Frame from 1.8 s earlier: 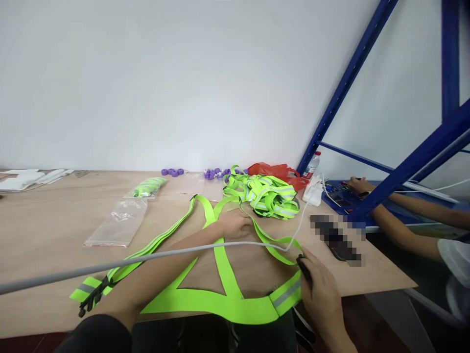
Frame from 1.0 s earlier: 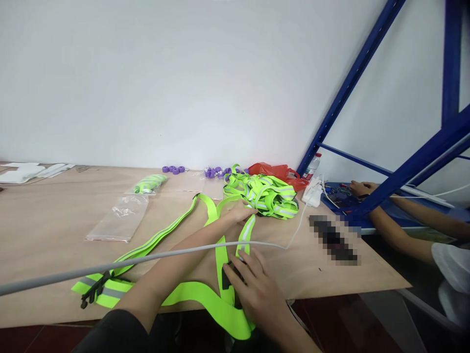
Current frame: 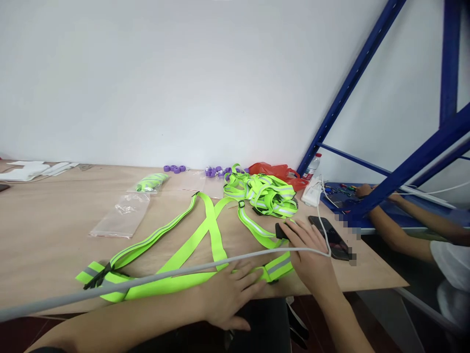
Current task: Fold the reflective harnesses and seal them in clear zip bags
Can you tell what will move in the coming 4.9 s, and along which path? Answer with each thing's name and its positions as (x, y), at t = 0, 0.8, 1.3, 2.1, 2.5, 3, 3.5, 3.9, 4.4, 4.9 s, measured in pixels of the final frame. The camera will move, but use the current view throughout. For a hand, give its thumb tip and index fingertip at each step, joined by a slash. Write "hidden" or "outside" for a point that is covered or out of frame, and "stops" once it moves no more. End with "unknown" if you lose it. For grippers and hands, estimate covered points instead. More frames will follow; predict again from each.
left hand: (253, 335)/(267, 282) (247, 345)/(250, 300) (239, 337)/(255, 310) (218, 267)/(226, 263) (229, 274)/(226, 257) (210, 291)/(215, 278) (208, 298)/(208, 286) (210, 297)/(214, 281) (212, 305)/(213, 285) (210, 306)/(212, 294)
right hand: (292, 239)/(276, 224) (225, 271)/(216, 254) (235, 268)/(221, 251) (247, 264)/(238, 242) (254, 269)/(242, 248) (277, 279)/(257, 252) (281, 281)/(269, 267) (248, 227)/(245, 213) (230, 192)/(233, 196) (230, 186)/(226, 181)

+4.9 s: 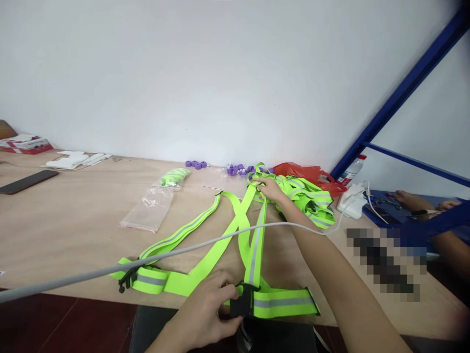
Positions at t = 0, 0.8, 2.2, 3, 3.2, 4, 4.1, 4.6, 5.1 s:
neon green reflective harness: (228, 253) (225, 256) (221, 261) (217, 270) (224, 267) (225, 263) (225, 264) (226, 259) (227, 261)
left hand: (236, 319)/(238, 306) (243, 309)/(249, 281) (137, 289)/(150, 275) (144, 274)/(153, 254) (172, 286)/(178, 268) (164, 286)/(167, 262) (163, 291)/(169, 267) (160, 293)/(165, 266) (211, 311)/(220, 263)
right hand: (255, 187)/(251, 180) (243, 250)/(242, 242) (250, 301)/(247, 290) (217, 283)/(213, 268) (185, 275)/(178, 276) (213, 260)/(206, 268) (217, 261)/(212, 270) (244, 262)/(222, 262) (234, 274)/(230, 286)

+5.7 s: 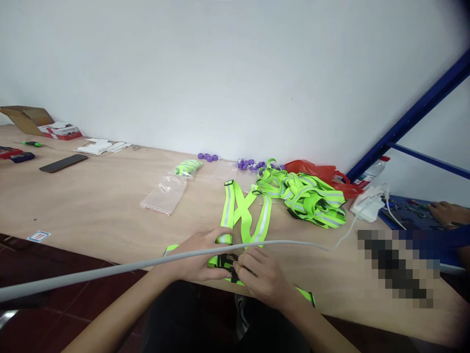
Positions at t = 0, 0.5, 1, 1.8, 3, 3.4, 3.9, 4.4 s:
left hand: (229, 277)/(237, 256) (225, 268)/(230, 252) (223, 269)/(233, 249) (226, 271)/(238, 251) (226, 280)/(245, 246) (223, 278)/(241, 240) (167, 255)/(183, 243) (165, 253)/(177, 244)
right hand: (234, 262)/(238, 277) (238, 280)/(238, 255) (245, 286)/(242, 265) (252, 278)/(245, 251) (247, 282)/(238, 253) (244, 279)/(237, 251) (300, 298)/(286, 271) (309, 298)/(291, 274)

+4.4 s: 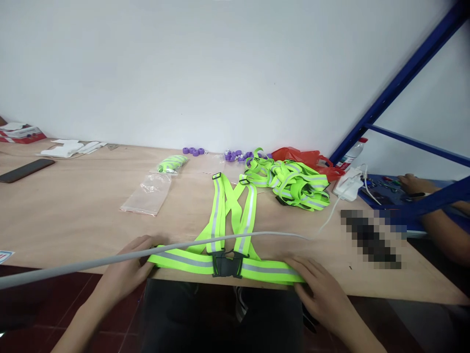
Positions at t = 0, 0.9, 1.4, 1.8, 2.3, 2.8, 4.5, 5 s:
left hand: (152, 256)/(165, 245) (163, 266)/(161, 256) (159, 264)/(170, 245) (151, 260)/(158, 257) (150, 267)/(167, 251) (165, 269)/(172, 248) (206, 288)/(217, 268) (220, 243)/(221, 241)
right hand: (298, 279)/(281, 259) (306, 271)/(292, 258) (304, 269)/(293, 258) (306, 270)/(299, 262) (308, 273)/(299, 263) (279, 270)/(273, 239) unknown

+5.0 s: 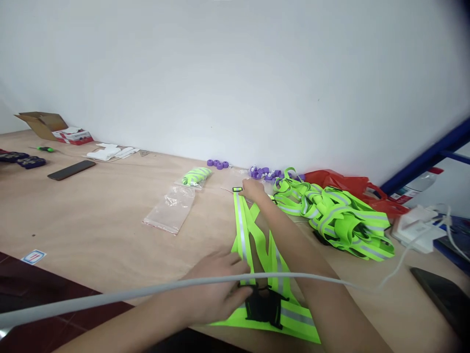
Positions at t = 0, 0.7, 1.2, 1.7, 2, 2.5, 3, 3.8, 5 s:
left hand: (251, 296)/(250, 290) outside/(299, 290) outside/(299, 297) outside/(299, 296) outside/(299, 296) outside/(298, 301) outside/(289, 315) outside/(289, 316) (221, 273)/(216, 270)
right hand: (240, 191)/(242, 186) (239, 190)/(241, 184) (278, 198)/(277, 205) (264, 204)/(267, 203) (270, 186)/(270, 185) (265, 184)/(265, 184) (261, 194)/(263, 190) (260, 201)/(261, 194) (250, 207)/(245, 203)

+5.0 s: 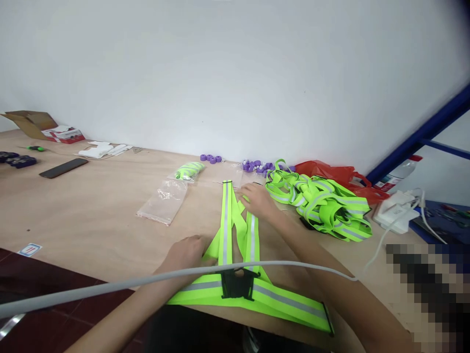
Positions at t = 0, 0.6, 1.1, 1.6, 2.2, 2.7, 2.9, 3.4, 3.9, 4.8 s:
neon green reflective harness: (239, 255) (238, 257) (238, 258) (239, 260) (235, 260) (235, 264) (236, 263) stops
left hand: (211, 256)/(207, 254) (198, 267)/(190, 270) (161, 305)/(147, 319) (178, 284)/(169, 290) (171, 282)/(161, 271) (171, 287)/(165, 273) (165, 286)/(160, 269) (256, 332)/(265, 290) (255, 340)/(266, 291) (252, 343)/(266, 292)
right hand: (239, 196)/(236, 194) (218, 246)/(215, 248) (212, 254)/(212, 256) (212, 252)/(213, 257) (203, 268)/(200, 257) (211, 263)/(203, 249) (219, 245)/(214, 228) (220, 240)/(215, 222) (220, 224)/(216, 208) (217, 202)/(222, 189)

